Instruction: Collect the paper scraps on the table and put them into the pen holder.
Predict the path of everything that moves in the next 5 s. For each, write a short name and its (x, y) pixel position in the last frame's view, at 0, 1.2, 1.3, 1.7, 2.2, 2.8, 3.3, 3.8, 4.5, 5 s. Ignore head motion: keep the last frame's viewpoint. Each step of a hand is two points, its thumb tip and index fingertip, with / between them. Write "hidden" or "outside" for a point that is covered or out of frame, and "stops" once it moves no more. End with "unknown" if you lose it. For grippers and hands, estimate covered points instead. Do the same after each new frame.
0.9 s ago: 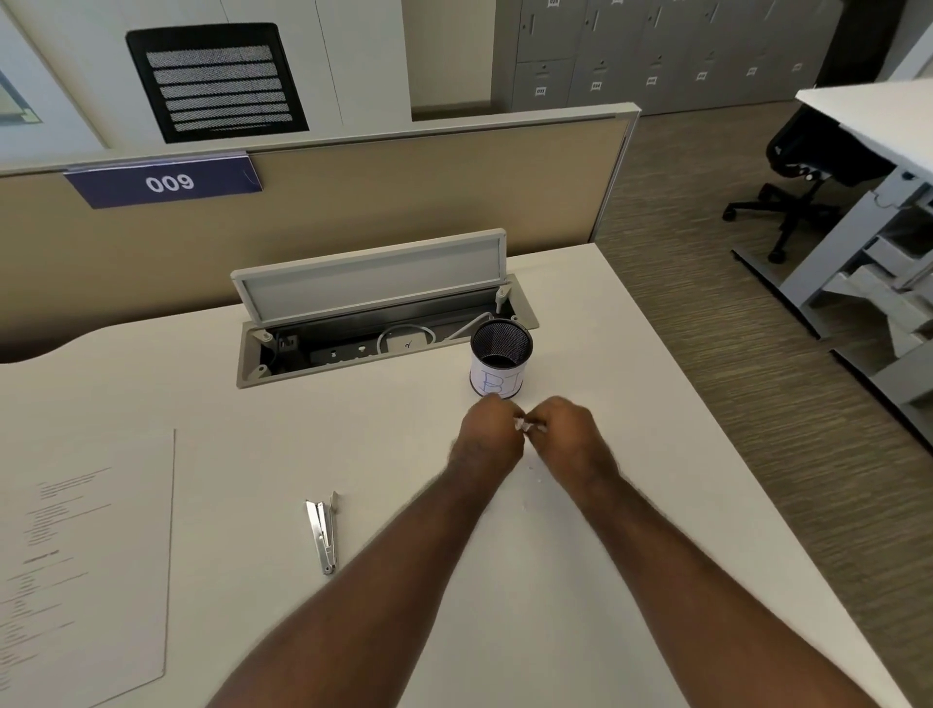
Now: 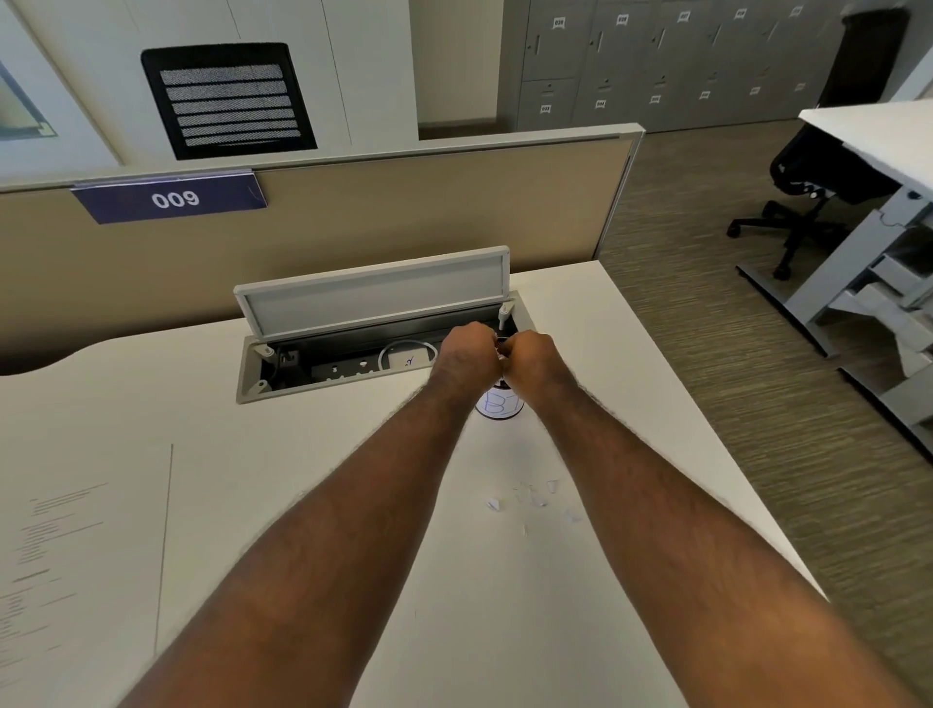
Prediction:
bunch of white paper scraps: (500, 347) (501, 381) (501, 381) (501, 381) (501, 381) (501, 381) (501, 381) hidden hidden hidden
bunch of white paper scraps: (534, 499) (534, 499) (537, 499) (542, 494) (518, 487) hidden hidden (513, 356) (500, 380) (500, 380)
left hand: (497, 359)/(494, 355) (515, 538)/(503, 511) (522, 538)/(508, 514) (516, 502)/(506, 489) (503, 491)/(507, 485) (495, 487)/(502, 484) (471, 441)/(479, 454) (498, 350)/(502, 349) (464, 496)/(432, 453) (460, 508)/(429, 461)
right hand: (498, 364)/(506, 361) (573, 536)/(569, 514) (571, 530)/(561, 521) (552, 506)/(553, 475) (517, 489)/(522, 493) (532, 484)/(530, 495) (554, 435)/(555, 440) (513, 357)/(516, 359) (540, 486)/(537, 468) (524, 488)/(524, 488)

